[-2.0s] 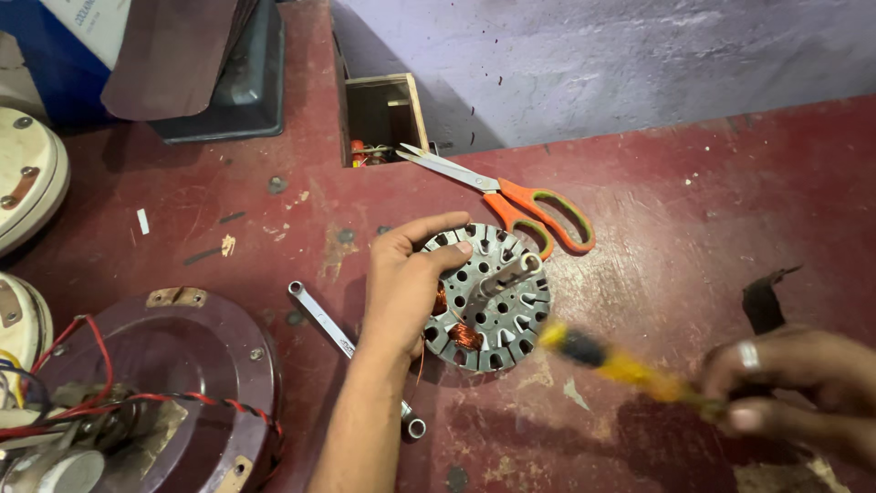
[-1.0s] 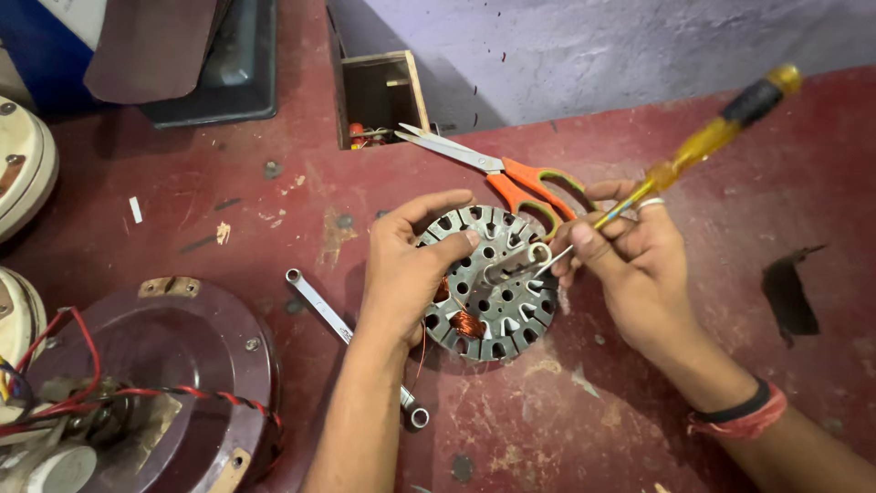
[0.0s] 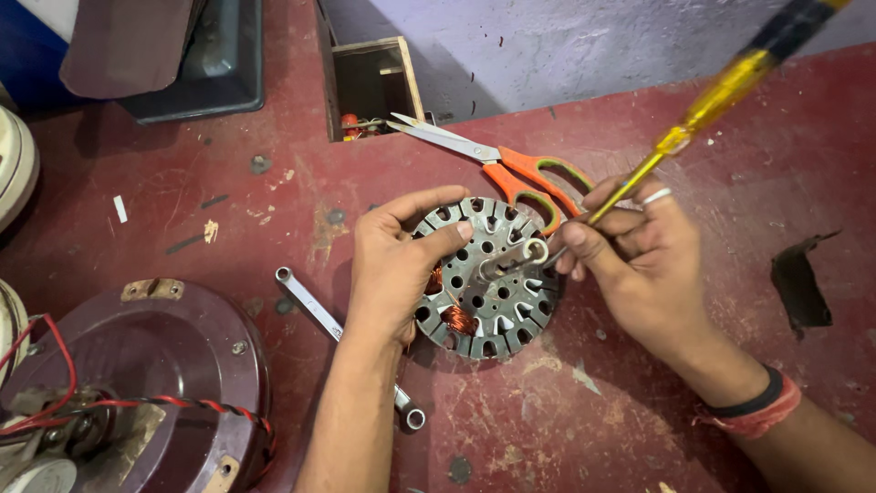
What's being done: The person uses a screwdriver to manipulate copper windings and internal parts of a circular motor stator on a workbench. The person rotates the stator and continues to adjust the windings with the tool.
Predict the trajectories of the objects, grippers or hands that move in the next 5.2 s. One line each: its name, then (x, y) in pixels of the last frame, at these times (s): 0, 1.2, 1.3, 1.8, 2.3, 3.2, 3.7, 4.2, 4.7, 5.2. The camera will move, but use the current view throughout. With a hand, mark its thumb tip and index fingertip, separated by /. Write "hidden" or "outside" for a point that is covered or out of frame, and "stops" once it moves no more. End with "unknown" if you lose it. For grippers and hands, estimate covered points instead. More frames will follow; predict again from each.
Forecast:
yellow screwdriver with black tape: (675, 140) (654, 144) (650, 165) (740, 281) (746, 290) (734, 343) (727, 341) (736, 339) (768, 285) (716, 163)
left hand: (470, 232)/(466, 196) (469, 228)/(465, 191) (469, 231)/(464, 193) (454, 224)/(461, 188) (480, 232)/(474, 194) (470, 237)/(466, 197) (471, 236)/(467, 197) stops
right hand: (576, 229)/(591, 203) (561, 236)/(571, 211) (560, 254)/(569, 235) (576, 285)/(589, 276) (578, 287)/(587, 278) (573, 299)/(578, 297) (570, 297)/(578, 296) (576, 292)/(580, 287) (600, 261)/(591, 244) (581, 254)/(583, 266)

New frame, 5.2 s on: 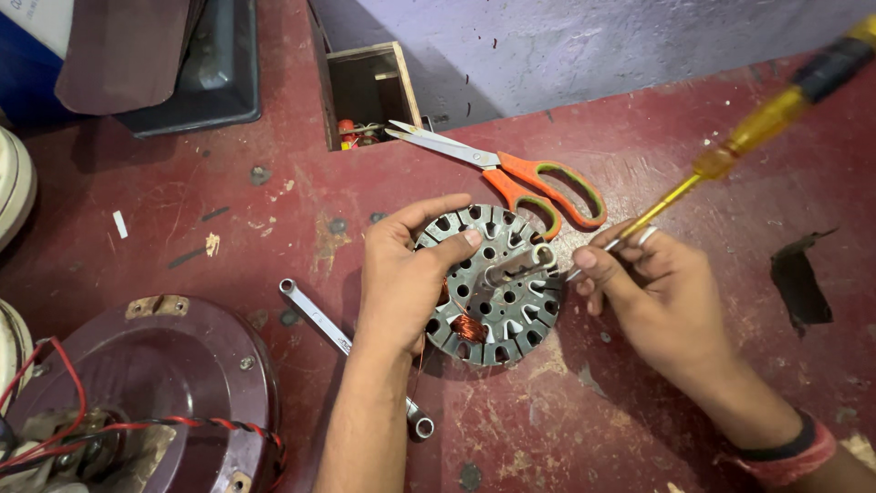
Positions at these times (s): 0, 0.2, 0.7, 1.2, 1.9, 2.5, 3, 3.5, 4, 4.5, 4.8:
yellow screwdriver with black tape: (713, 163) (694, 158) (684, 141) (680, 149) (689, 165) (678, 165) (688, 176) (673, 175) (683, 170) (689, 172) (692, 176)
right hand: (582, 255)/(584, 267) (574, 259)/(578, 262) (579, 245)/(575, 233) (574, 250)/(575, 237) (575, 254)/(575, 247) (570, 256)/(570, 247) (573, 258)/(574, 253) (570, 264)/(571, 262) (569, 259)/(567, 253) (570, 256)/(571, 254) (571, 258)/(575, 259)

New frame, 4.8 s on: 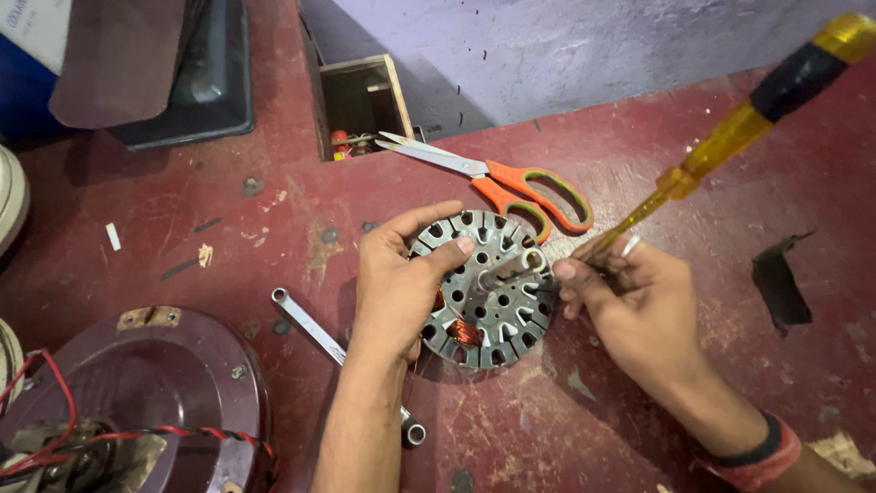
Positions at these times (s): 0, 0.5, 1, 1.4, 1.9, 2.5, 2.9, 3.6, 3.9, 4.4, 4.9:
yellow screwdriver with black tape: (676, 182) (677, 180) (678, 183) (680, 179) (671, 182) (693, 178) (678, 179) (673, 179) (684, 185) (679, 182) (673, 179)

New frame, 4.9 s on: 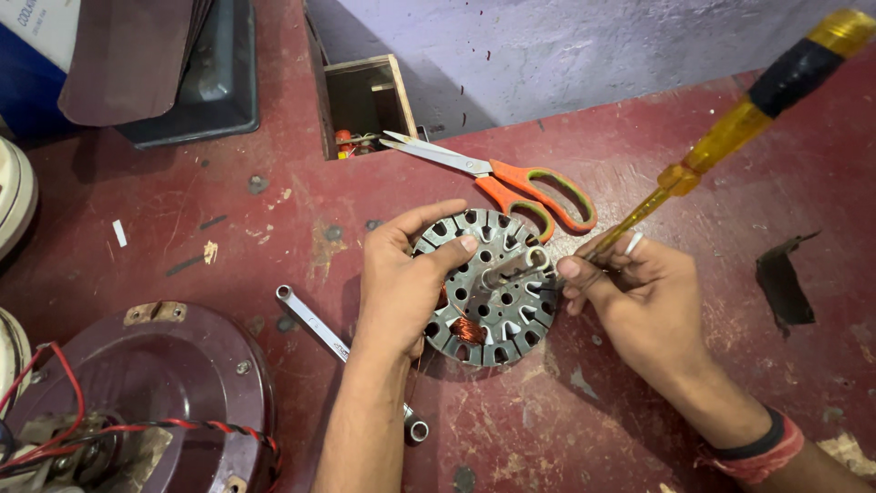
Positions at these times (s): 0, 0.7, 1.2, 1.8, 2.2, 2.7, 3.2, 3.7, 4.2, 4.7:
round metal motor stator: (485, 288) (484, 287) (483, 287) (484, 287) (483, 288) (480, 299) (482, 302) (472, 295) (455, 279) (473, 261)
yellow screwdriver with black tape: (677, 179) (678, 178) (693, 180) (680, 177) (685, 182) (783, 325) (637, 354) (633, 313) (612, 291) (613, 268)
left hand: (474, 244)/(469, 207) (474, 245)/(466, 207) (473, 245)/(468, 206) (474, 245)/(466, 207) (473, 245)/(467, 205) (465, 256)/(459, 221) (470, 258)/(461, 223) (455, 263)/(446, 235) (429, 265)/(404, 246) (444, 247)/(424, 207)
right hand: (567, 263)/(570, 265) (567, 264)/(569, 264) (573, 259)/(574, 259) (567, 263)/(568, 263) (568, 264)/(569, 264) (643, 240)/(630, 219) (563, 285)/(579, 283) (581, 244)/(564, 232) (560, 235)/(548, 227) (574, 213)/(569, 211)

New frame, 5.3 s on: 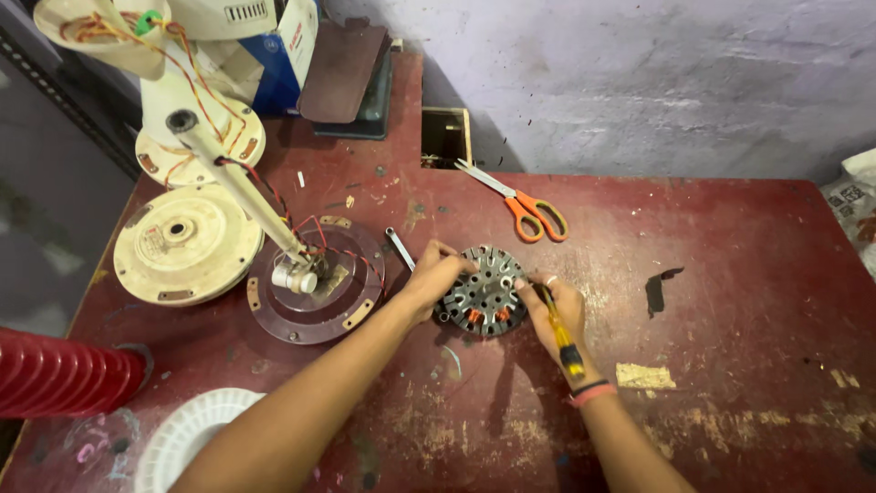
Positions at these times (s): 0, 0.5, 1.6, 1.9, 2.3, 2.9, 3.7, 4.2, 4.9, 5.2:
round metal motor stator: (483, 290) (483, 305) (494, 308) (496, 311) (496, 316) (494, 321) (495, 320) stops
yellow screwdriver with black tape: (556, 319) (573, 340) (601, 347) (579, 359) (578, 363) (572, 367) (574, 370) (570, 368) (585, 368) (610, 355)
left hand: (473, 266)/(456, 256) (458, 304)/(459, 296) (483, 328)/(476, 248) (494, 344)/(479, 252) (500, 346)/(477, 261) (504, 350)/(474, 268) (501, 333)/(474, 277) (496, 335)/(474, 267) (490, 355)/(491, 258) (485, 353)/(492, 266)
right hand: (520, 283)/(528, 278) (544, 299)/(533, 283) (557, 305)/(553, 297) (552, 313)/(551, 305) (553, 320)/(552, 305) (551, 323)/(550, 309) (555, 325)/(555, 309) (551, 321)/(551, 307) (561, 320)/(563, 298) (556, 310)/(552, 296)

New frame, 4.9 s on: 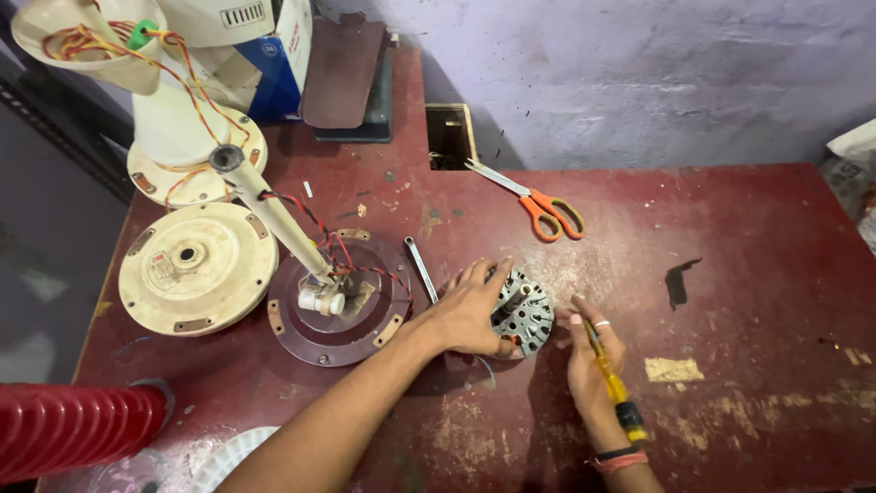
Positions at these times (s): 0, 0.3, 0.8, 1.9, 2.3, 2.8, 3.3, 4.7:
yellow screwdriver with black tape: (604, 362) (631, 348) (614, 359) (615, 374) (613, 366) (611, 374) (615, 394) (612, 392)
left hand: (510, 356)/(503, 257) (504, 353)/(504, 265) (521, 368)/(512, 271) (517, 371)/(511, 280) (504, 366)/(507, 272) (512, 359)/(507, 279) (509, 366)/(516, 274) (495, 358)/(519, 282)
right hand: (578, 316)/(577, 293) (574, 307)/(568, 293) (561, 325)/(563, 313) (563, 330)/(566, 331) (556, 323)/(558, 322) (552, 332)/(552, 326) (553, 348)/(558, 345) (549, 344)/(556, 349)

